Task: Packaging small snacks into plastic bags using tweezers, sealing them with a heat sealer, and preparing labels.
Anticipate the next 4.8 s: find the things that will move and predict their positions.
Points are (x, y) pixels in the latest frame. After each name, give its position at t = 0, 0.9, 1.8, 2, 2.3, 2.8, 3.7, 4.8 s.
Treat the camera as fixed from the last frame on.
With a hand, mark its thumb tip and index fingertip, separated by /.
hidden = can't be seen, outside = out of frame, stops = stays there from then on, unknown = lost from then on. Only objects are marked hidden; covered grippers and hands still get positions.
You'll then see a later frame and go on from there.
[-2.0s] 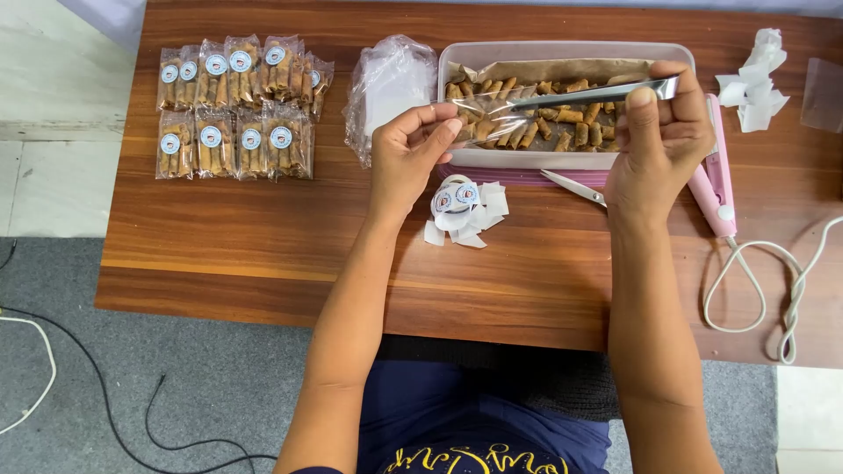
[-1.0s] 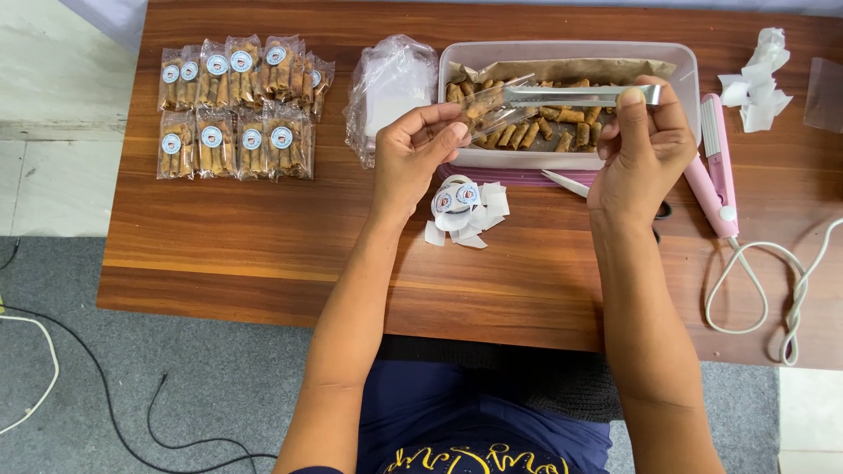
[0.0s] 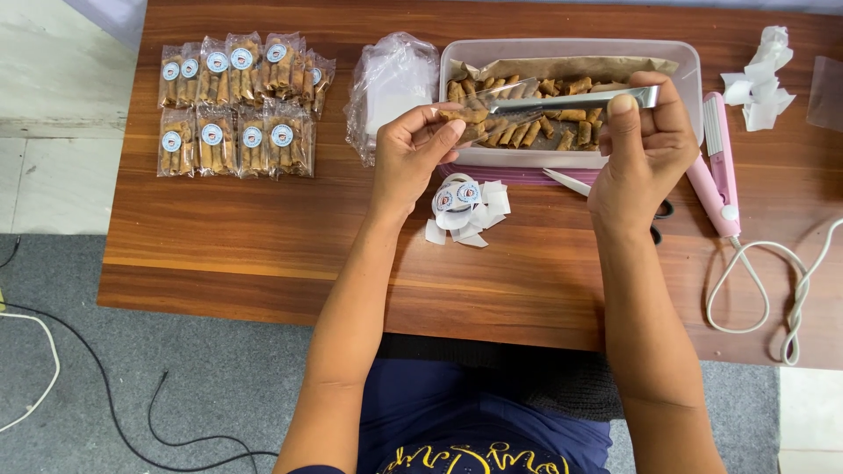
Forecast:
metal tongs: (574, 101) (569, 102) (561, 108) (601, 92) (614, 84) (612, 82) (531, 63) (546, 59)
small clear plastic snack bag: (485, 111) (481, 115) (483, 116) (475, 109) (467, 100) (461, 91) stops
left hand: (458, 127)/(462, 112) (450, 120)/(459, 110) (459, 127)/(458, 104) (445, 121)/(443, 102) (436, 113)/(432, 94) (433, 111)/(429, 93) stops
right hand: (626, 94)/(627, 87) (619, 96)/(622, 84) (607, 98)/(614, 85) (654, 87)/(660, 79) (661, 76)/(666, 70) (635, 71)/(651, 54) (552, 49)/(562, 42) (565, 40)/(571, 46)

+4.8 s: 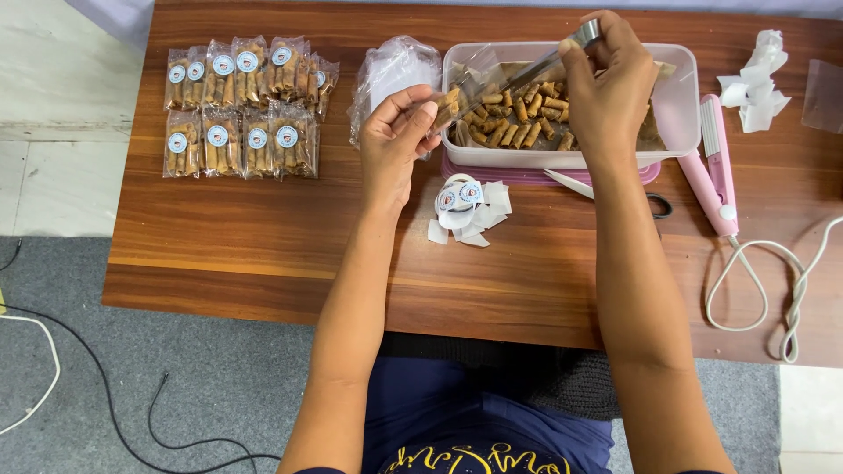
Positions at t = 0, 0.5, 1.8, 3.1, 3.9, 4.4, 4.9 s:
metal tongs: (549, 61) (545, 65) (611, 73) (625, 71) (600, 74) (610, 73) (571, 82)
small clear plastic snack bag: (462, 92) (462, 94) (473, 97) (479, 108) stops
small fried snack roll: hidden hidden (521, 94) (525, 101) (504, 110) (512, 105) (480, 104)
left hand: (434, 111)/(428, 92) (433, 109)/(429, 92) (440, 112)/(438, 93) (443, 118)/(445, 99) (453, 125)/(453, 101) (455, 126)/(455, 102) (461, 129)/(459, 103)
right hand: (568, 42)/(574, 48) (561, 52)/(562, 33) (648, 52)/(658, 37) (664, 47)/(673, 31) (641, 44)/(646, 31) (654, 41)/(658, 33) (614, 59)/(618, 50)

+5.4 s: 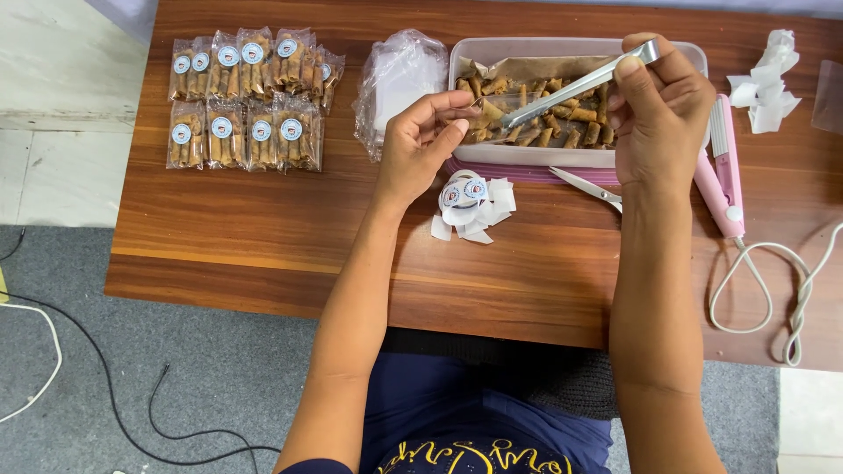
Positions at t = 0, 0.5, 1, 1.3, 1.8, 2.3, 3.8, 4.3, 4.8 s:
small clear plastic snack bag: (486, 112) (487, 114) (487, 119) (482, 115) (481, 107) (481, 108) (481, 109) (480, 112) (472, 99)
small fried snack roll: (491, 112) (488, 117) (489, 121) (484, 116) (481, 107) (479, 112) (482, 114) (479, 113) (475, 99)
left hand: (465, 125)/(471, 97) (467, 128)/(473, 99) (465, 131)/(478, 110) (474, 131)/(477, 103) (467, 122)/(465, 93) (467, 122)/(465, 93) (469, 125)/(466, 93) (473, 127)/(472, 96) (448, 109)/(444, 89)

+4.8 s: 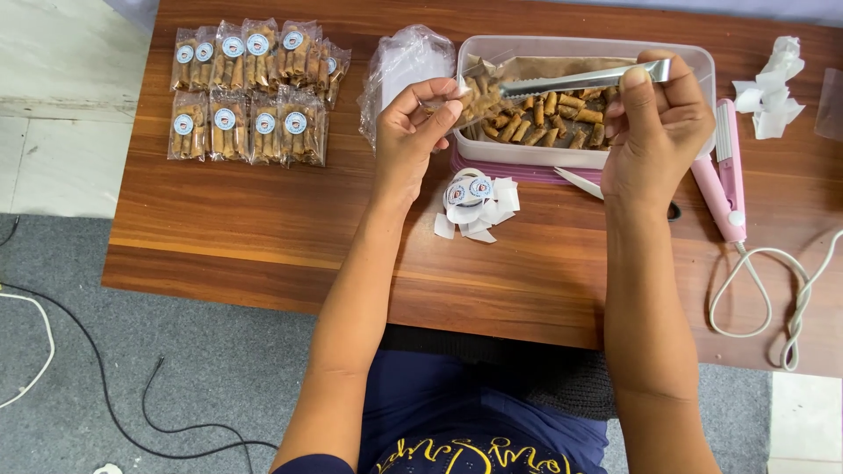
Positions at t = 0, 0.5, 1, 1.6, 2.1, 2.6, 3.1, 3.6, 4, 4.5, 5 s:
metal tongs: (585, 80) (584, 90) (579, 83) (571, 84) (554, 87) (569, 83) (572, 82) (643, 71) (591, 88) (615, 81) (644, 73)
small fried snack roll: (482, 97) (486, 113) (486, 103) (472, 103) (455, 105) (456, 101) (456, 102) (444, 97) (445, 98) (446, 98) (451, 101)
left hand: (455, 107)/(452, 88) (466, 113)/(462, 95) (473, 122)/(470, 93) (471, 120)/(468, 91) (472, 123)/(469, 92) (465, 119)/(463, 91) (465, 120)/(465, 94) (455, 113)/(454, 89) (458, 113)/(455, 88) (459, 114)/(457, 89) (462, 118)/(462, 95)
right hand: (632, 68)/(638, 63) (628, 68)/(633, 62) (627, 70)/(629, 66) (618, 73)/(625, 64) (600, 77)/(609, 65) (619, 69)/(623, 62) (621, 70)/(625, 60) (684, 54)/(695, 49) (609, 77)/(623, 98) (643, 65)/(648, 91) (697, 53)/(698, 51)

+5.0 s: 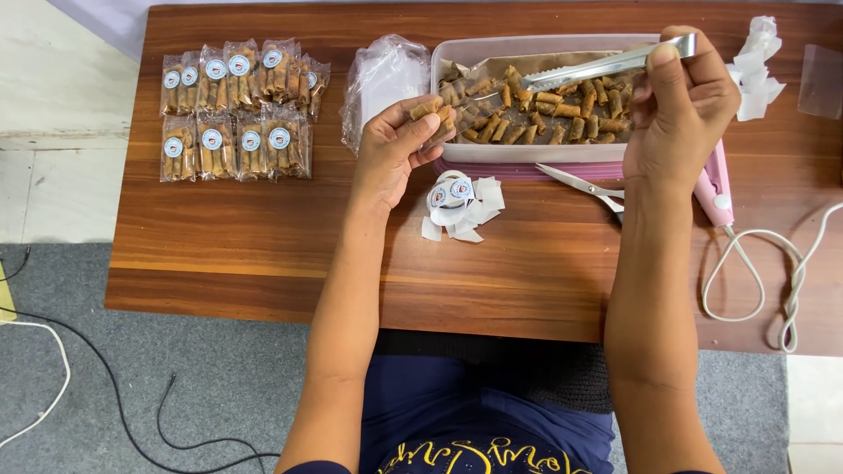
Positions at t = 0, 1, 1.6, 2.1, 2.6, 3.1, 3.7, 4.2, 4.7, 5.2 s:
metal tongs: (609, 66) (590, 75) (552, 88) (546, 92) (556, 89) (554, 90) (625, 58) (574, 79) (561, 82) (608, 66)
small fried snack roll: (425, 107) (436, 116) (436, 109) (442, 117) (442, 116) (441, 118) (426, 109) stops
small fried snack roll: (518, 83) (497, 105) (466, 111) (468, 125) (468, 123) (466, 124) (452, 115) stops
left hand: (437, 122)/(436, 99) (441, 126)/(444, 98) (442, 124)/(441, 94) (451, 133)/(451, 100) (449, 132)/(449, 101) (449, 134)/(449, 107) (436, 127)/(435, 99) stops
right hand: (657, 42)/(660, 40) (633, 51)/(639, 43) (594, 70)/(598, 66) (587, 68)/(589, 66) (597, 67)/(602, 65) (596, 68)/(600, 64) (682, 40)/(680, 44) (587, 70)/(599, 85) (577, 70)/(595, 91) (654, 45)/(658, 42)

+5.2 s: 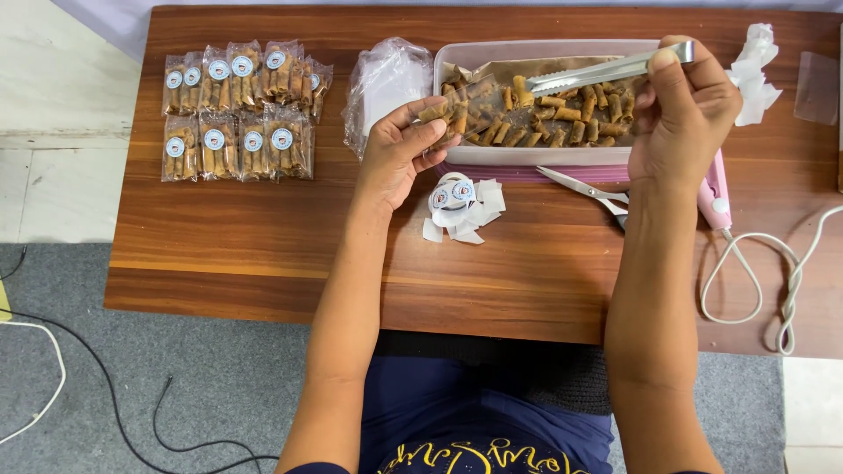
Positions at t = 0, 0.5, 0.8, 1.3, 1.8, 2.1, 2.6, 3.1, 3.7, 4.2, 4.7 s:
metal tongs: (610, 70) (588, 78) (566, 86) (568, 88) (561, 91) (566, 90) (564, 92) (569, 87) (573, 86) (570, 87) (561, 82)
small fried snack roll: (522, 90) (505, 105) (485, 117) (486, 126) (482, 125) (484, 125) (484, 125) (481, 125) (481, 125) (477, 121) (474, 110)
left hand: (442, 128)/(443, 102) (447, 133)/(450, 106) (451, 137)/(451, 106) (452, 138)/(451, 110) (455, 140)/(454, 108) (457, 143)/(456, 110) (456, 139)/(457, 109) (455, 143)/(456, 109) (456, 144)/(456, 109) (446, 131)/(445, 102) (444, 126)/(437, 92)
right hand: (655, 49)/(659, 47) (632, 54)/(632, 54) (608, 62)/(611, 58) (611, 66)/(615, 60) (597, 72)/(607, 67) (607, 69)/(613, 64) (601, 71)/(607, 70) (610, 70)/(618, 66) (617, 66)/(625, 57) (610, 66)/(615, 61) (603, 63)/(604, 67)

